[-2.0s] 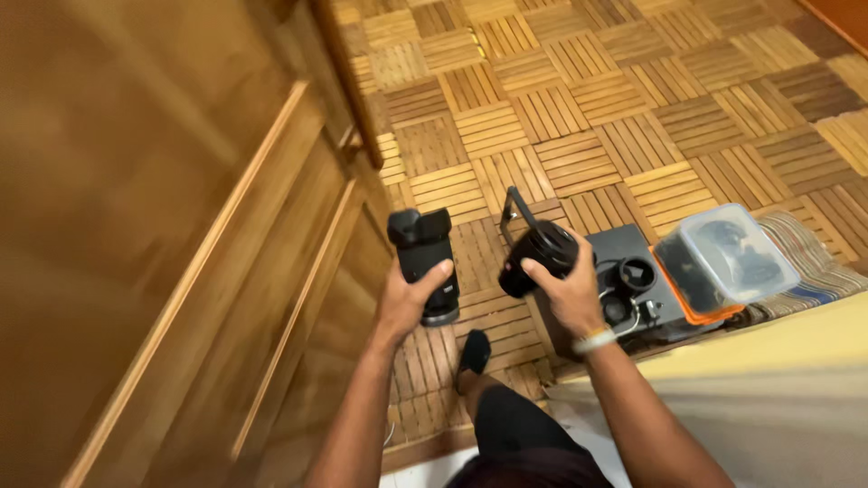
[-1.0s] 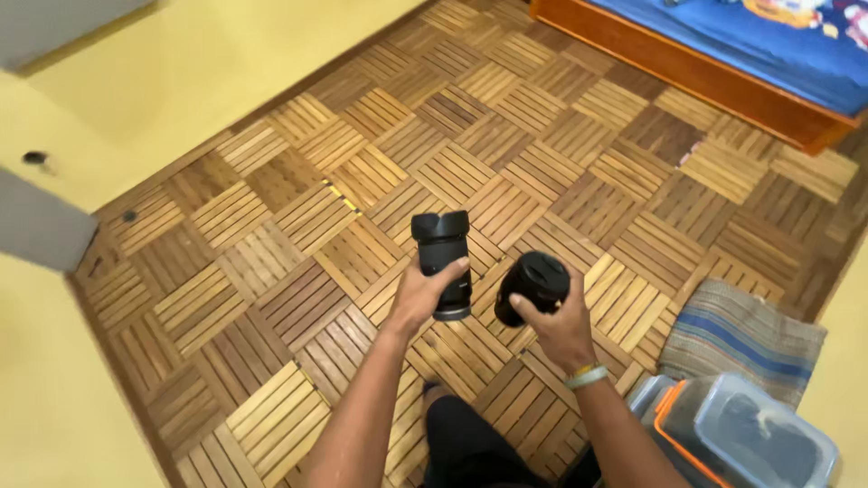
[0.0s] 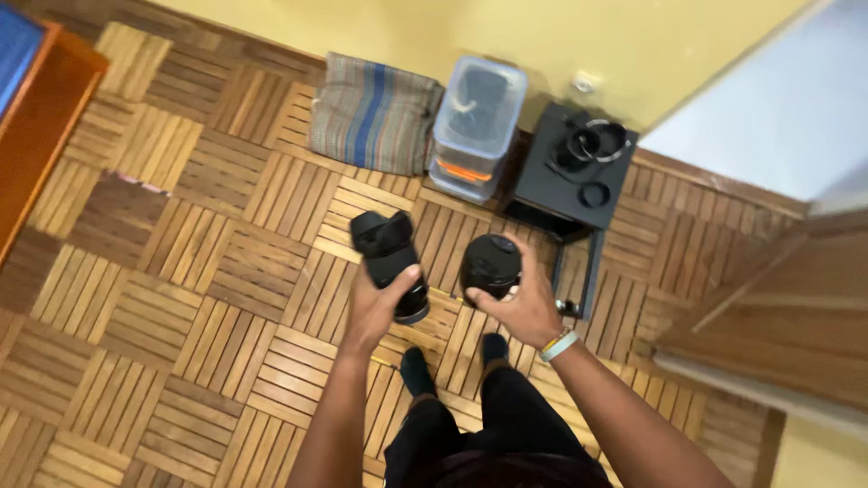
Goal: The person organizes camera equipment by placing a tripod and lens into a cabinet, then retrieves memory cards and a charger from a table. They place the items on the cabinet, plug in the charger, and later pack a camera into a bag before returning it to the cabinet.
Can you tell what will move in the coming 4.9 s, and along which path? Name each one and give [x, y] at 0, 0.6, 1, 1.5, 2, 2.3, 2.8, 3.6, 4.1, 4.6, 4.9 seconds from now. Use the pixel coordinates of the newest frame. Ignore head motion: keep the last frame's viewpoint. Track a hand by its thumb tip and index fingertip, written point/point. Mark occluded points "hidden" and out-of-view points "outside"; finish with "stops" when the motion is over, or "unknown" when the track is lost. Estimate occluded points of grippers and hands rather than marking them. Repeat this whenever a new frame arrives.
long black camera lens with petal hood: [391, 262] [455, 146] [482, 154] [488, 169] [492, 164] [494, 165] [486, 169] [503, 168] [511, 151] stops
short black camera lens: [490, 268] [512, 185] [549, 164] [567, 134] hidden hidden hidden hidden hidden hidden hidden
left hand: [414, 270]/[398, 252] [474, 179]/[462, 169] [503, 164]/[492, 154] [504, 179]/[496, 165] [506, 175]/[499, 160] [506, 175]/[498, 158] [507, 179]/[500, 162] stops
right hand: [472, 294]/[509, 235] [497, 194]/[530, 173] [536, 167]/[564, 155] [552, 133]/[583, 128] [575, 124]/[587, 121] [594, 124]/[597, 117] [546, 152]/[565, 141] [541, 148]/[550, 147] [552, 122]/[564, 117] [538, 125]/[548, 122] [535, 130]/[546, 128]

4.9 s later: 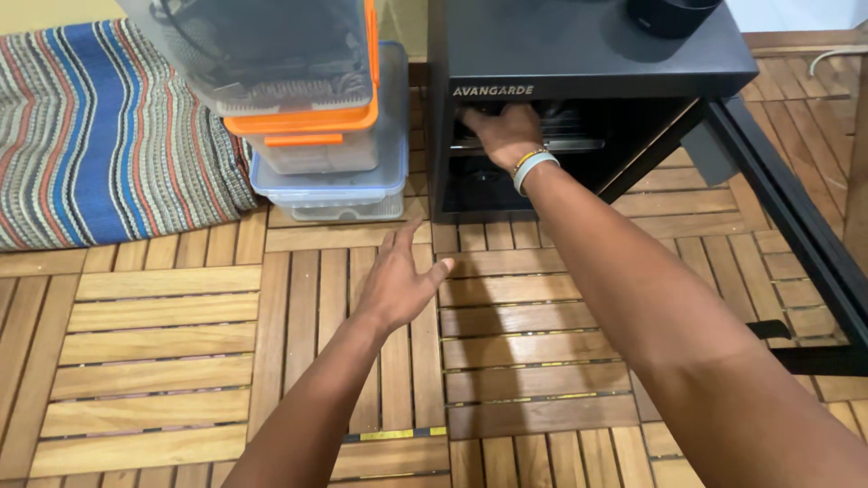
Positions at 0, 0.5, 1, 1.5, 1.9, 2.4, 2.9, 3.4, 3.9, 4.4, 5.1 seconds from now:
long black camera lens with petal hood: [475, 117] [489, 76] [489, 76] [489, 76] [489, 76] [489, 76] [489, 76] [489, 76] [489, 76] [517, 66] [483, 228]
left hand: [448, 263]/[411, 216] [438, 264]/[401, 219] [435, 267]/[400, 224] [426, 267]/[391, 224] [422, 270]/[387, 229] [417, 278]/[386, 237] [411, 276]/[380, 237] [408, 274]/[381, 229] [407, 265]/[379, 221] [418, 261]/[389, 219] [487, 230]/[475, 216]
right hand: [460, 112]/[478, 106] [547, 97]/[564, 97] [531, 62]/[542, 51] [549, 47]/[554, 44] [545, 35]/[576, 33] [541, 41]/[567, 28] [538, 35]/[560, 30] [541, 54]/[558, 41] [531, 69]/[574, 49] [516, 35]/[520, 47] [503, 210]/[492, 181]

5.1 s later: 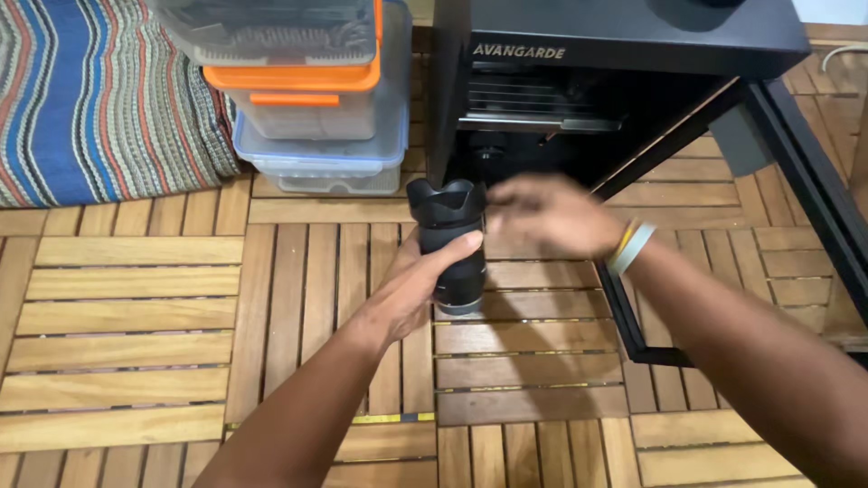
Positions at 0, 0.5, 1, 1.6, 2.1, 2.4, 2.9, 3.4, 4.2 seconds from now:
long black camera lens with petal hood: [452, 244] [480, 196] [521, 111] [547, 60] [526, 36] [526, 36] [526, 36] hidden hidden
left hand: [474, 239]/[467, 221] [494, 210]/[482, 180] [476, 259]/[443, 218] [471, 249]/[439, 209] [462, 246]/[426, 212] [459, 250]/[429, 215] [442, 256]/[412, 223] [438, 223]/[403, 165] unknown
right hand: [494, 220]/[489, 188] [484, 215]/[493, 190] [525, 98]/[543, 92] [514, 65]/[534, 67] [606, 52]/[638, 41] [590, 39]/[616, 23] [572, 21]/[589, 4] [539, 159]/[554, 138] unknown

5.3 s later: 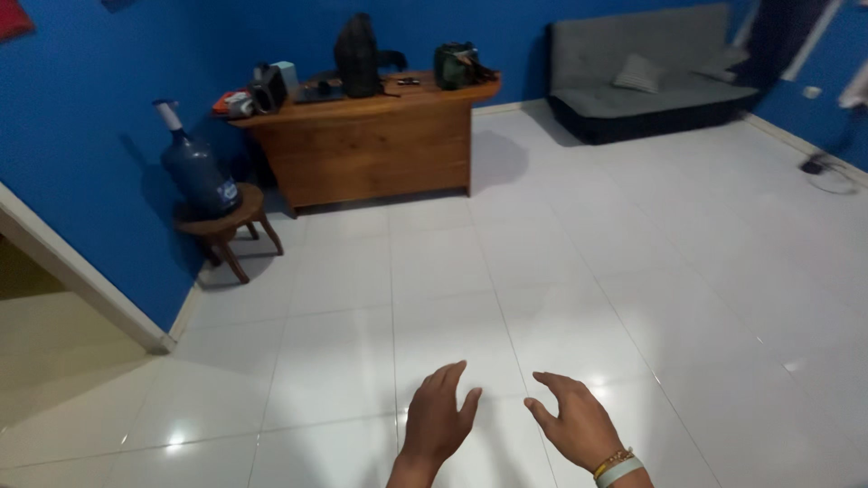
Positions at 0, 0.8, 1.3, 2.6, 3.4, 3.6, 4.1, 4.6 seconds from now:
camera battery with white label: hidden hidden hidden [417, 50] [419, 56] [421, 58] [421, 55] [399, 61]
black camera battery: hidden hidden hidden [432, 61] [441, 65] [441, 62] [430, 62] [409, 52]
left hand: [477, 391]/[461, 364] [465, 135]/[457, 134] [444, 75]/[436, 76] [418, 55]/[416, 54] [423, 62]/[418, 63] [421, 61]/[421, 64] [421, 61]/[417, 59] [402, 66]/[399, 68]
right hand: [528, 401]/[537, 372] [496, 136]/[500, 131] [468, 66]/[468, 66] [433, 63]/[434, 61] [441, 61]/[441, 67] [441, 59]/[439, 61] [430, 61]/[430, 58] [408, 51]/[406, 52]

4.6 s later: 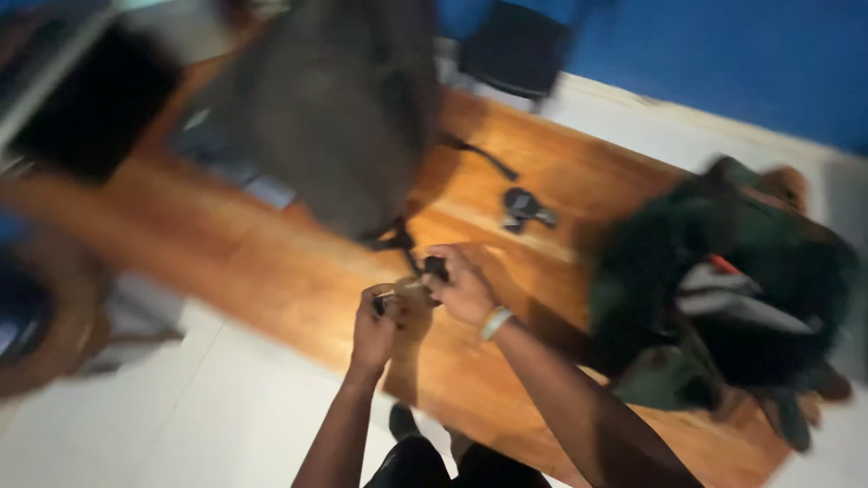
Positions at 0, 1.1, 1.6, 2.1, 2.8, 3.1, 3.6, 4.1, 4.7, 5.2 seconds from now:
camera battery with white label: [382, 302] outside hidden hidden hidden hidden hidden outside outside outside
black camera battery: [434, 268] outside hidden hidden hidden hidden outside outside outside outside
left hand: [397, 302]/[392, 291] outside unknown
right hand: [427, 277]/[430, 253] outside unknown

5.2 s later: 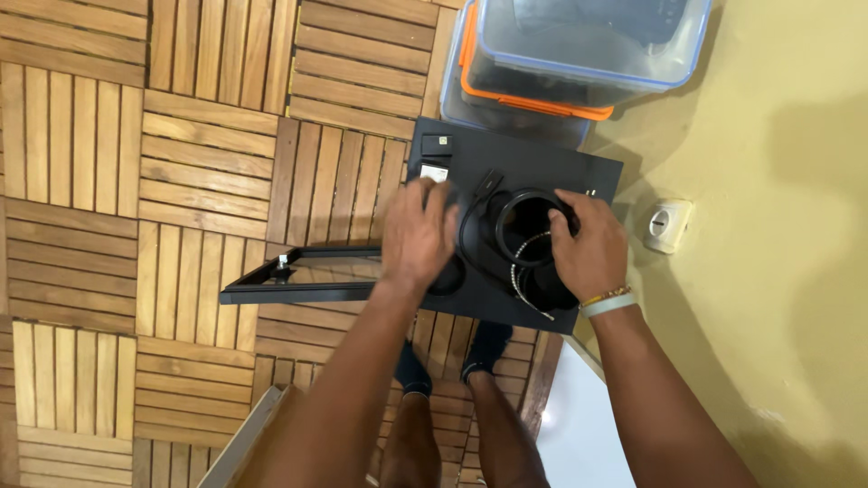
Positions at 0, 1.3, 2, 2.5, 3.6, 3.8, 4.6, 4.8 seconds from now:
large black petal lens hood: [507, 226] [498, 189] [563, 259] [614, 260] [610, 266] [608, 265] [527, 234] [524, 229]
round black lens hood: [533, 226] [536, 256] [523, 256] [522, 242] [525, 239] [527, 238] [454, 262] [476, 264]
left hand: [451, 211]/[445, 185] [478, 247]/[481, 226] [504, 282]/[519, 284] [526, 252]/[506, 217] [525, 242]/[515, 192] [526, 232]/[536, 186] [462, 253]/[431, 216] [491, 259]/[464, 219]
right hand: [554, 212]/[559, 194] [563, 251]/[570, 241] [577, 261]/[575, 233] [626, 271]/[648, 250] [623, 276]/[636, 252] [620, 274]/[626, 253] [547, 240]/[550, 238] [538, 230]/[548, 230]

